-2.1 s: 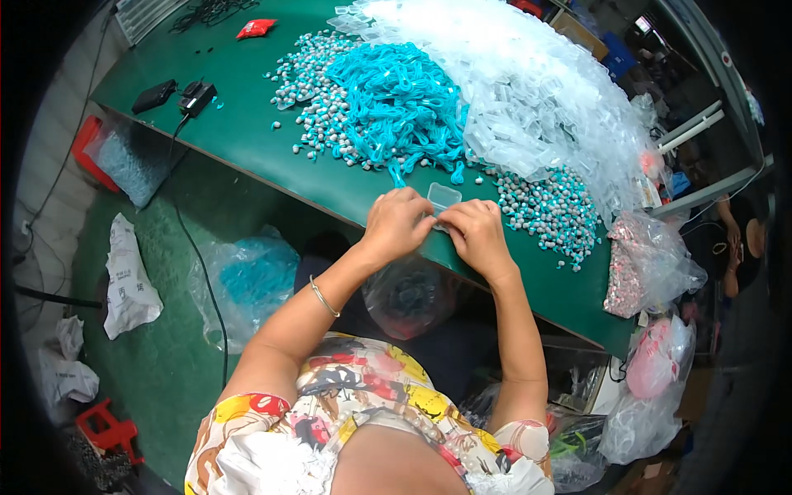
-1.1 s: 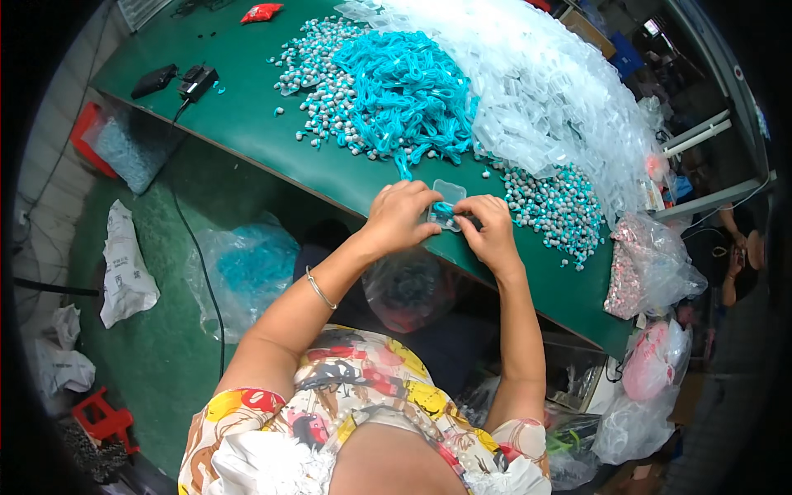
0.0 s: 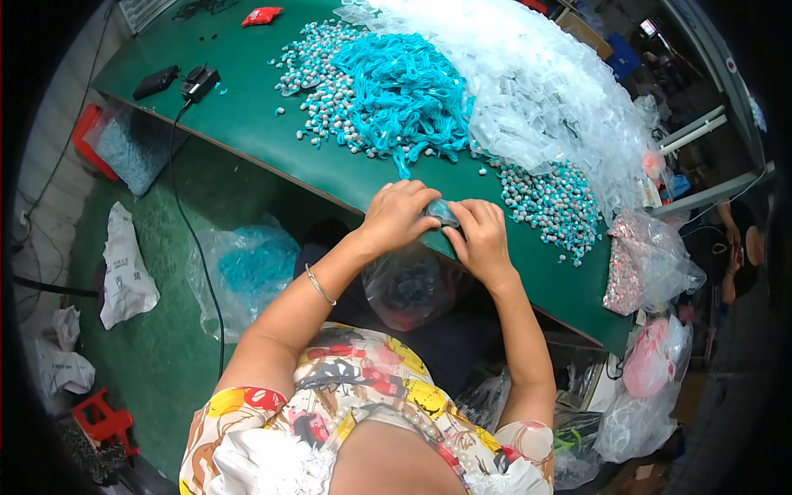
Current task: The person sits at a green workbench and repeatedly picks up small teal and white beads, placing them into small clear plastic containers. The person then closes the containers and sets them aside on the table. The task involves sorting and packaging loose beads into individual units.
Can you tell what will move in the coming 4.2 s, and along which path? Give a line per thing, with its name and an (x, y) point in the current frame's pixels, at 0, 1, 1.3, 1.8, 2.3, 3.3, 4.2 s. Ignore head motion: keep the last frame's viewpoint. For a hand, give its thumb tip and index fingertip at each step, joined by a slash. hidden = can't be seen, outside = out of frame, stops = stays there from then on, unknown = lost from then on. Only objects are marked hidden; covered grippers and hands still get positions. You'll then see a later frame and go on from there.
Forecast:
clear hinged plastic case: (442, 213) (446, 202) (446, 207) (448, 251) (447, 298) hidden hidden
clear hinged plastic case: (479, 235) (479, 235) (479, 235) (479, 235) (481, 231) (458, 221) (458, 221)
teal and white bead: hidden hidden hidden hidden hidden (369, 154) (428, 205)
left hand: (436, 223)/(436, 197) (434, 214)/(431, 193) (434, 216)/(434, 193) (441, 258)/(439, 244) (445, 302)/(438, 290) (374, 159)/(369, 153) (417, 212)/(420, 202)
right hand: (450, 228)/(452, 206) (447, 218)/(457, 189) (449, 219)/(455, 197) (451, 262)/(457, 247) (490, 243)/(492, 227) (472, 216)/(478, 213) (476, 228)/(478, 219)

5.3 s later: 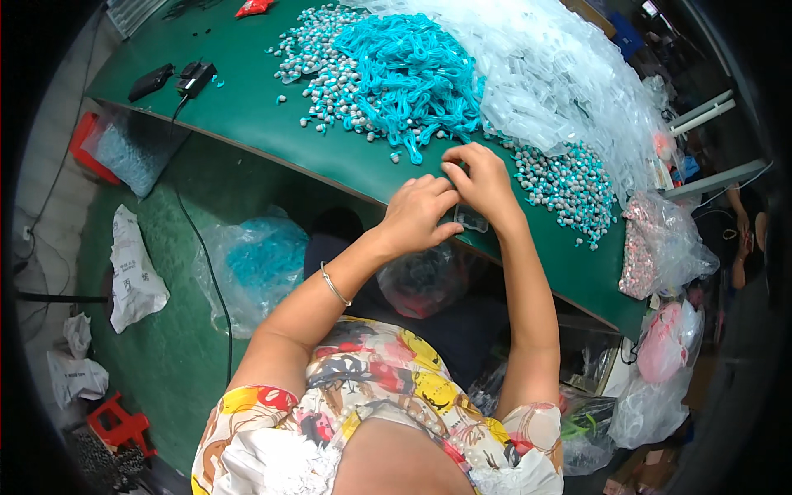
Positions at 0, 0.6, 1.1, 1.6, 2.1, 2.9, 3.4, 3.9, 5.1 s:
clear hinged plastic case: (470, 212) (471, 207) (470, 205) (471, 206) (473, 217) (481, 277) hidden hidden hidden
clear hinged plastic case: hidden hidden hidden hidden hidden hidden (489, 185) (485, 185) (446, 207)
clear hinged plastic case: hidden hidden hidden hidden hidden hidden hidden (505, 193) (487, 181)
clear hinged plastic case: hidden hidden hidden hidden hidden hidden (541, 187) (536, 202) (528, 202)
coiled teal cord: hidden (476, 180) (470, 214) (470, 215) (473, 217) hidden hidden hidden hidden
teal and white bead: hidden hidden hidden hidden hidden hidden hidden (394, 156) (442, 193)
left hand: (454, 231)/(460, 202) (455, 230)/(459, 203) (453, 229)/(457, 201) (454, 228)/(457, 201) (460, 221)/(465, 198) (474, 285)/(473, 269) (448, 250)/(449, 239) (396, 160)/(396, 151) (434, 195)/(434, 186)
right hand: (445, 166)/(448, 161) (486, 196)/(488, 185) (485, 216)/(484, 210) (487, 197)/(488, 183) (479, 228)/(485, 210) (524, 143)/(528, 120) (499, 198)/(497, 170) (479, 201)/(489, 170) (454, 210)/(464, 217)

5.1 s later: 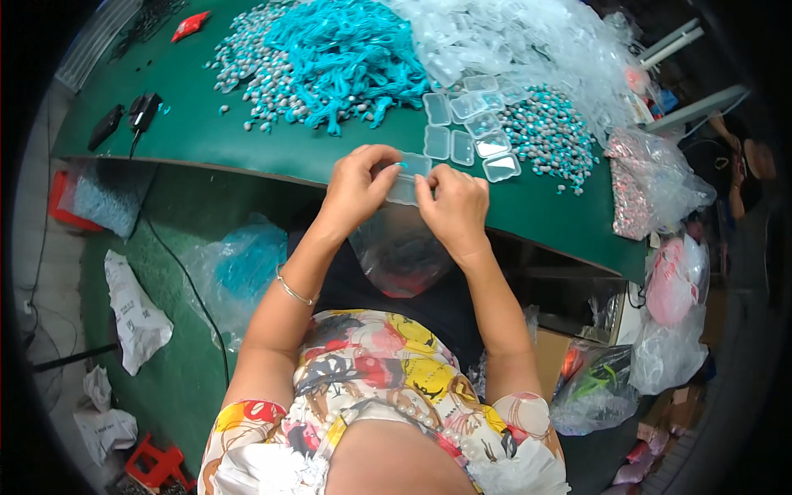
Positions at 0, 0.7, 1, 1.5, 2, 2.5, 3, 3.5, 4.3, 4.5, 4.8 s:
coiled teal cord: hidden hidden hidden hidden hidden (410, 119) (409, 178) (416, 181) stops
teal and white bead: (403, 165) (407, 184) (404, 185) (401, 187) (406, 189) (405, 190) hidden hidden hidden hidden hidden
teal and white bead: hidden (545, 169) (427, 187) (415, 188) (421, 191) (422, 190) hidden hidden hidden hidden hidden
left hand: (395, 168)/(394, 158) (398, 187)/(398, 177) (396, 187)/(397, 178) (399, 197)/(402, 169) (404, 202)/(404, 172) (405, 205)/(403, 176) (405, 201)/(399, 167) (405, 200)/(401, 170) (406, 198)/(406, 170) stops
right hand: (419, 180)/(432, 185) (535, 163)/(538, 157) (430, 193)/(434, 185) (419, 194)/(419, 184) (420, 134)/(416, 130) (418, 125)/(415, 114) (424, 183)/(425, 175) (435, 190)/(432, 175) (436, 190)/(435, 177) (433, 188)/(430, 176) (445, 165)/(443, 149)

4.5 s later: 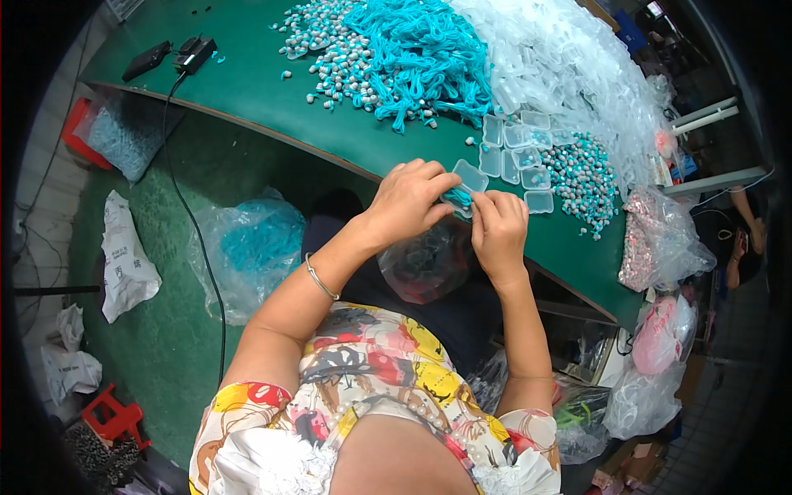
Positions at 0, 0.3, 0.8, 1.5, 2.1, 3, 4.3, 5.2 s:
clear hinged plastic case: (465, 188) (465, 188) (464, 189) (461, 199) (459, 202) (458, 224) hidden hidden
clear hinged plastic case: (500, 163) (500, 163) (500, 163) (500, 163) (500, 163) (500, 163) (464, 188) (472, 192)
coiled teal cord: (458, 197) (461, 199) (462, 202) (460, 208) (458, 206) (458, 224) hidden hidden
left hand: (447, 209)/(456, 182) (447, 209)/(457, 182) (446, 212)/(455, 185) (442, 218)/(457, 207) (439, 217)/(451, 199) (451, 228)/(447, 215) (439, 188)/(453, 175) (453, 184)/(458, 177)
right hand: (475, 205)/(476, 193) (489, 186)/(490, 171) (477, 190)/(482, 171) (483, 196)/(484, 184) (467, 219)/(471, 207) (456, 231)/(464, 214) (465, 198)/(463, 190) (547, 170)/(547, 164)

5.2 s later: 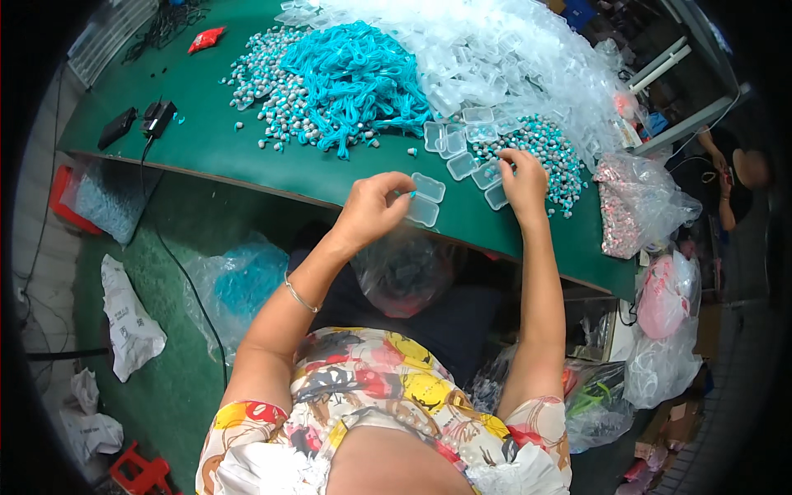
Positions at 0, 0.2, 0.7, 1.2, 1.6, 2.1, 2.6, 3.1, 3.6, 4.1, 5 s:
clear hinged plastic case: (424, 199) (424, 199) (424, 199) (424, 199) (424, 198) (425, 200) (409, 198) (410, 198) (408, 198) (410, 199) (415, 223)
coiled teal cord: hidden hidden hidden hidden hidden hidden (391, 125) (418, 165) (404, 207) (410, 208) hidden
teal and white bead: (412, 194) (409, 196) (411, 199) (408, 207) (407, 208) (405, 210) (403, 212) (402, 211) hidden hidden hidden
teal and white bead: hidden hidden (507, 154) (429, 218) (429, 217) (429, 216) (414, 215) (417, 215) hidden hidden hidden
left hand: (406, 196)/(409, 188) (402, 200)/(408, 190) (402, 199)/(406, 191) (402, 207)/(404, 200) (405, 205)/(408, 197) (409, 221)/(417, 190) (399, 224)/(399, 192) (401, 226)/(399, 193) (401, 225)/(398, 193) (400, 225)/(399, 191) (405, 221)/(401, 217)
right hand: (501, 161)/(500, 155) (490, 153)/(489, 147) (499, 151)/(497, 147) (435, 222)/(434, 218) (433, 218)/(426, 215) (439, 217)/(435, 209) (402, 132)/(398, 120) (429, 176)/(428, 164) (421, 209)/(419, 201) (425, 188)/(423, 175) (421, 223)/(418, 215)

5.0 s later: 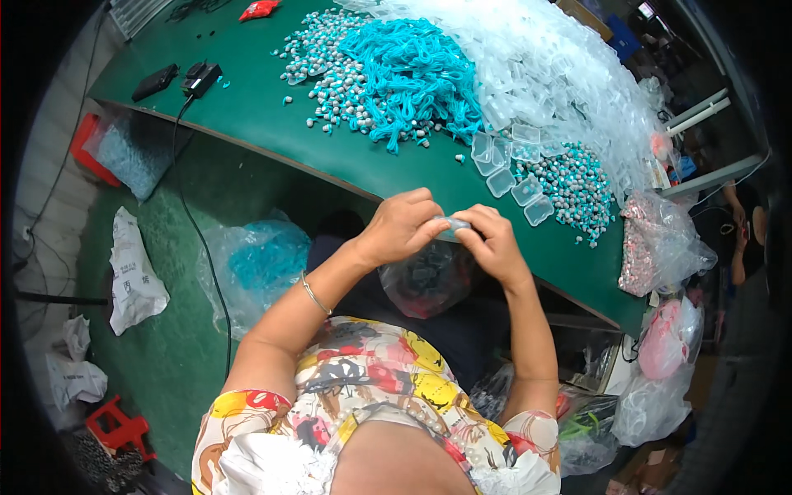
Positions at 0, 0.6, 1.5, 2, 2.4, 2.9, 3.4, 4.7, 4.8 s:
clear hinged plastic case: (495, 173) (475, 188) (461, 203) stops
coiled teal cord: hidden hidden hidden hidden hidden hidden (464, 128) (468, 209) (466, 205)
teal and white bead: hidden hidden (358, 152) (412, 181) (425, 191) (441, 203) (456, 215) stops
teal and white bead: hidden hidden hidden (514, 175) (503, 188) (461, 219) stops
left hand: (444, 225)/(439, 219) (459, 271)/(459, 260) (356, 150)/(354, 139) (411, 182)/(411, 171) (449, 203)/(449, 193) (452, 221)/(451, 203) stops
right hand: (458, 229)/(456, 221) (475, 193)/(477, 183) (520, 184)/(523, 180) (519, 179)/(517, 171) (504, 189)/(506, 181) (465, 219)/(465, 214) (476, 132)/(469, 124) (480, 216)/(483, 203) (479, 214)/(481, 201)

